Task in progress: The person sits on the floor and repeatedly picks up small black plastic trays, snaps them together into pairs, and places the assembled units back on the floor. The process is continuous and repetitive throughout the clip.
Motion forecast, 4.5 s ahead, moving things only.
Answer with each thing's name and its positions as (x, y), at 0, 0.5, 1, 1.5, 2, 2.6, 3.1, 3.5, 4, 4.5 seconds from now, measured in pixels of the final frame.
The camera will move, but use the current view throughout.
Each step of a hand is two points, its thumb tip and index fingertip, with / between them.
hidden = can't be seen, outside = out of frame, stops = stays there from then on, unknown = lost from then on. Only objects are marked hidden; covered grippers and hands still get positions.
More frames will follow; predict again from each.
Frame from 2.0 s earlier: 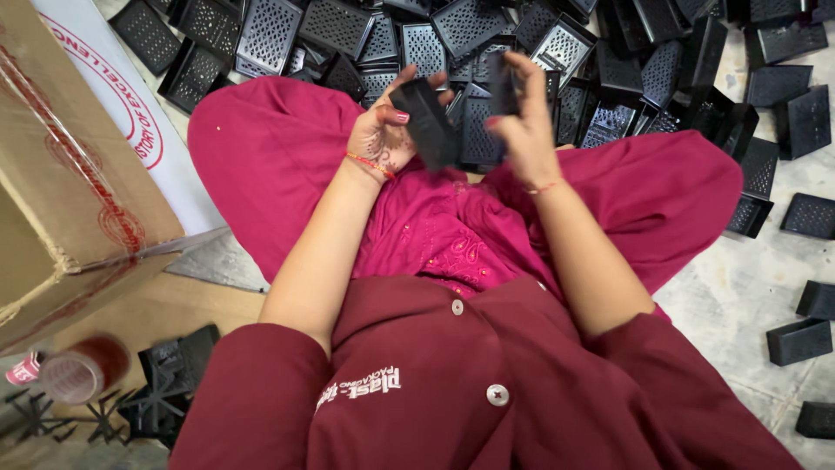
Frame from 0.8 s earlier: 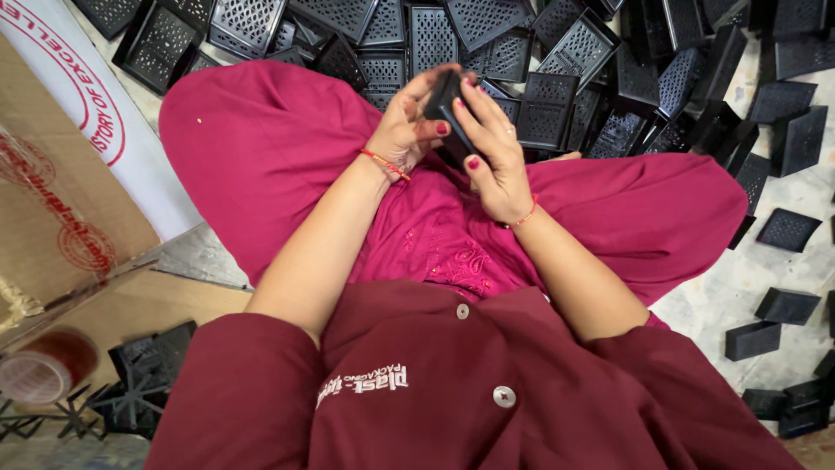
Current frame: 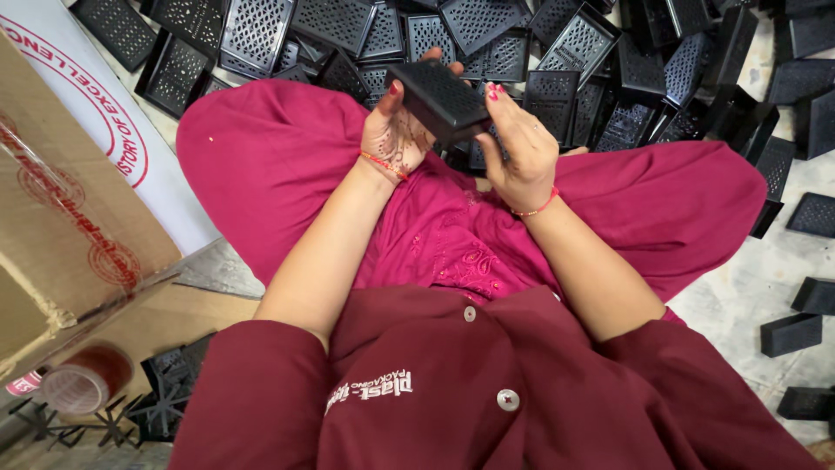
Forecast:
black perforated plastic tray: (437, 104) (431, 101) (440, 108) (443, 110) (442, 99) (443, 102) (457, 106) (470, 116) (467, 121) (456, 127)
black perforated plastic tray: (442, 94) (438, 90) (451, 100) (453, 103) (446, 91) (448, 91) (461, 97) (479, 110) (473, 116) (457, 119)
left hand: (395, 85)/(436, 52) (392, 79)/(434, 55) (439, 108)/(432, 57) (454, 120)/(434, 56) (437, 102)/(440, 66) (409, 91)/(449, 69) (418, 84)/(468, 89) (465, 127)/(463, 96) (448, 111)/(459, 104) (467, 129)/(460, 112)
right hand: (481, 131)/(490, 93) (467, 132)/(479, 94) (477, 135)/(474, 91) (473, 141)/(470, 93) (468, 135)/(475, 104) (470, 131)/(484, 101) (474, 127)/(495, 100) (473, 122)/(487, 82) (465, 132)/(472, 84) (450, 147)/(474, 109)

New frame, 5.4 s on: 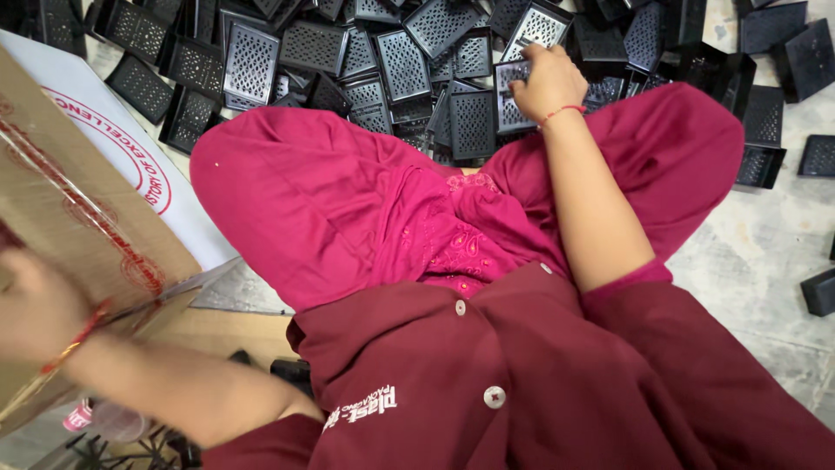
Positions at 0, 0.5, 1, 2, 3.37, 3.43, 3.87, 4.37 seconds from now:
black perforated plastic tray: (517, 95) (448, 129) (397, 114) (426, 128) (405, 105) (408, 110) (409, 115) hidden
black perforated plastic tray: hidden hidden (457, 131) (437, 120) (413, 95) (416, 99) (411, 100) hidden
left hand: (61, 263)/(26, 234) (432, 108)/(451, 88) (368, 92)/(405, 66) (425, 119)/(420, 79) (385, 93)/(397, 68) (388, 94)/(398, 70) (389, 93)/(393, 90) (52, 296)/(22, 296)
right hand: (513, 86)/(527, 54) (480, 96)/(474, 89) (474, 151)/(455, 93) (446, 125)/(429, 92) (437, 133)/(434, 97) (434, 135)/(431, 99) (433, 132)/(431, 99) (462, 127)/(470, 90)

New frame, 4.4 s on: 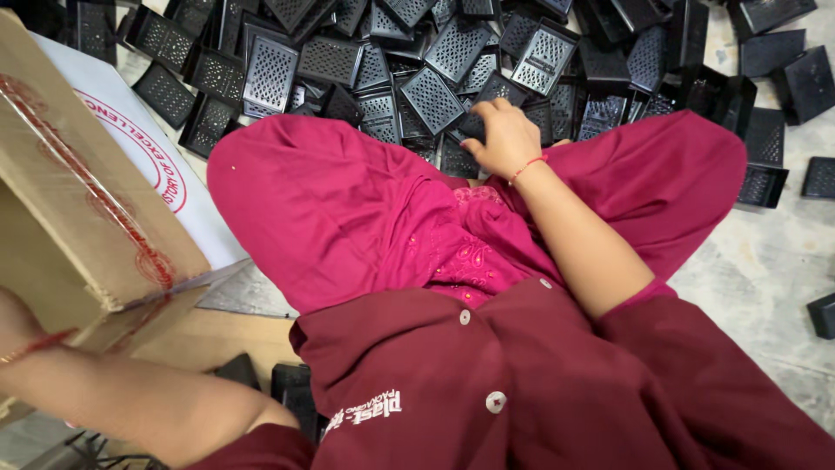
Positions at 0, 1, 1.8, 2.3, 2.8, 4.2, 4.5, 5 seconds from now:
black perforated plastic tray: (543, 59) (491, 72) (551, 46) (548, 58) (525, 55) (440, 111) (443, 120) (429, 108)
black perforated plastic tray: (458, 155) (458, 155) (458, 155) (457, 139) (457, 122) (407, 105) (415, 118) (417, 122)
black perforated plastic tray: (432, 99) (432, 99) (408, 82) (392, 85) stops
black perforated plastic tray: (491, 104) (494, 115) (494, 115) (479, 123) (487, 106) (519, 118) stops
left hand: (63, 293)/(34, 292) (445, 174)/(447, 162) (461, 147)/(446, 92) (469, 165)/(463, 138) (458, 134)/(430, 80) (437, 137)/(428, 82) (436, 134)/(432, 80) (398, 99)/(414, 91)
right hand: (469, 142)/(477, 106) (506, 76)/(518, 64) (585, 46)/(555, 20) (575, 54)/(545, 40) (543, 64)/(533, 38) (457, 145)/(440, 111) (439, 165)/(441, 102) (455, 134)/(456, 103)

